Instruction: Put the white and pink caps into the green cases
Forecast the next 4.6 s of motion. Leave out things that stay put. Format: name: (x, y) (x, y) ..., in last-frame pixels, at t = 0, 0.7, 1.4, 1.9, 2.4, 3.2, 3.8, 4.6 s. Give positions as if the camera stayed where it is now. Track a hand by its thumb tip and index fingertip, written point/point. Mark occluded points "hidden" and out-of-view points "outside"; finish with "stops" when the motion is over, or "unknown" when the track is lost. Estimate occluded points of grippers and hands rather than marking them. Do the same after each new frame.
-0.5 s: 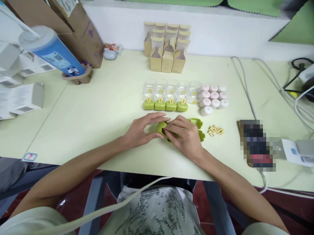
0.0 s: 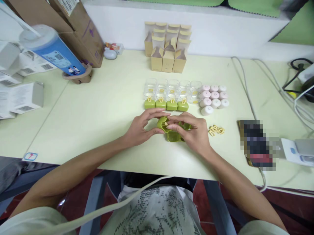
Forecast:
green plastic case: (163, 124) (166, 131) (166, 131) (162, 127) (196, 106) stops
green plastic case: hidden hidden hidden hidden (178, 121) (178, 121) (169, 124) (163, 123)
small yellow loop: (166, 123) hidden hidden (161, 118) (197, 101) stops
left hand: (166, 133)/(164, 111) (167, 140)/(171, 120) (162, 124)/(160, 126) (159, 119)/(160, 119) (145, 106)/(145, 98) (151, 112)/(157, 106) (166, 128)/(165, 128) (164, 131)/(166, 117)
right hand: (167, 125)/(166, 121) (165, 133)/(165, 124) (162, 134)/(164, 124) (167, 132)/(163, 119) (201, 110)/(195, 109) (223, 106)/(222, 106) (217, 125)/(217, 126) (170, 127)/(166, 129)

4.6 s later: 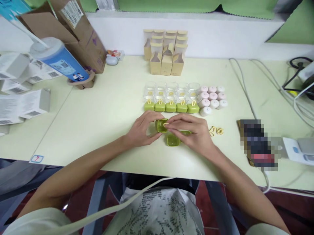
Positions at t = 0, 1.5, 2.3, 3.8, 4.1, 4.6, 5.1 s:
green plastic case: (162, 125) (162, 130) (166, 129) (148, 125) (148, 124) (149, 117) (150, 114)
small yellow loop: (166, 125) hidden hidden (148, 120) (148, 120) (149, 112) (149, 109)
left hand: (164, 133)/(165, 119) (166, 140)/(162, 120) (164, 136)/(165, 120) (150, 121)/(148, 123) (152, 129)/(151, 115) (148, 121)/(150, 118) (149, 119)/(150, 115)
right hand: (168, 129)/(165, 131) (166, 136)/(161, 139) (161, 131)/(163, 124) (200, 103)/(202, 98) (205, 100)/(207, 100) (209, 101)/(210, 101) (210, 101)/(209, 102)

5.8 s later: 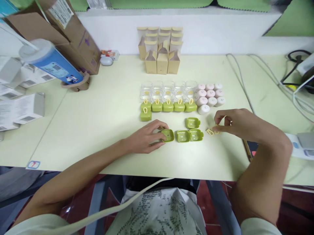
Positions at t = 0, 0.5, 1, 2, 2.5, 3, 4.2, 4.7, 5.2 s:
green plastic case: (167, 135) (162, 130) (160, 130) (163, 133) (162, 137) (165, 125) (156, 116) stops
green plastic case: (183, 136) (183, 136) (183, 136) (183, 136) (183, 136) (183, 136) (183, 136) (183, 136) (174, 139)
small yellow loop: hidden (163, 127) hidden hidden (158, 128) hidden (156, 110) stops
left hand: (163, 142)/(165, 142) (161, 138)/(161, 123) (162, 140)/(158, 121) (163, 140)/(169, 122) (158, 130)/(155, 133) (136, 109)/(138, 114) (141, 110)/(141, 107) (140, 109)/(139, 108) (169, 147)/(169, 142)
right hand: (208, 131)/(219, 126) (168, 126)/(163, 128) (164, 129)/(162, 134) (160, 134)/(163, 127) (157, 141)/(161, 131) (169, 126)/(165, 121) (163, 126)/(162, 126) (178, 119)/(172, 118) (215, 130)/(212, 129)

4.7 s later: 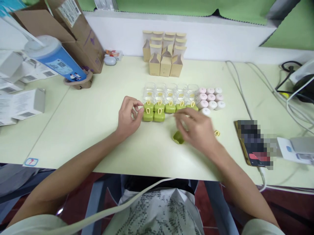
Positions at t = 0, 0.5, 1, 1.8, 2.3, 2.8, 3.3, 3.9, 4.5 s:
green plastic case: (178, 137) (177, 139) (164, 130) (163, 128) (164, 129) (166, 131) (172, 133) (164, 136) (174, 118)
small yellow loop: hidden hidden (184, 123) hidden hidden hidden (166, 127) (172, 119) (176, 113)
left hand: (143, 109)/(142, 108) (171, 148)/(170, 142) (163, 135)/(166, 122) (165, 135)/(164, 123) (168, 138)/(168, 126) (162, 136)/(164, 122) (161, 134)/(166, 126) (160, 130)/(157, 133) (150, 114)/(150, 112)
right hand: (181, 120)/(175, 119) (214, 132)/(212, 132) (188, 125)/(186, 121) (166, 129)/(161, 133) (166, 128)/(163, 133) (163, 134)/(163, 126) (164, 135)/(170, 128) (162, 142)/(163, 130) (182, 119)/(175, 117)

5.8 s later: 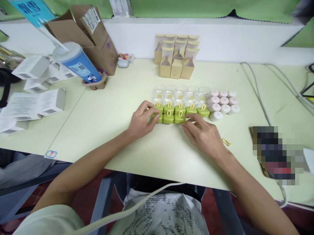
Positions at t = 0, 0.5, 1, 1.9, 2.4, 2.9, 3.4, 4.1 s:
green plastic case: (205, 127) (205, 127) (203, 129) (170, 125) (172, 127) (174, 130) (174, 128) (177, 135)
small yellow loop: hidden (219, 140) (211, 126) (180, 121) hidden hidden hidden hidden
left hand: (158, 115)/(159, 114) (166, 133)/(172, 136) (164, 132)/(171, 135) (173, 138)/(173, 117) (172, 139)/(176, 119) (176, 144)/(180, 122) (175, 142)/(179, 120) (172, 141)/(176, 130)
right hand: (185, 124)/(184, 127) (219, 139)/(218, 139) (211, 127)/(210, 128) (182, 127)/(181, 125) (175, 129)/(173, 130) (176, 130)/(174, 137) (175, 129)/(173, 132) (171, 138)/(175, 128)

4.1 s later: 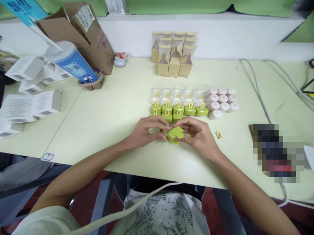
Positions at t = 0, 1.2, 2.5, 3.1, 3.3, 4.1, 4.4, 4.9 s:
green plastic case: (175, 134) (193, 118) (191, 118) stops
green plastic case: (207, 141) (207, 141) (207, 141) (205, 140) (200, 137) (170, 130) (174, 136) (172, 138)
small yellow loop: (218, 134) hidden hidden (217, 133) (206, 129) (180, 126) hidden hidden
left hand: (170, 141)/(174, 130) (156, 116)/(159, 116) (158, 125)/(164, 127) (158, 127)/(163, 131) (169, 138)/(173, 130) (173, 142)/(177, 123) (174, 149)/(179, 128) (172, 147)/(180, 132)
right hand: (169, 138)/(173, 128) (196, 123)/(191, 118) unknown

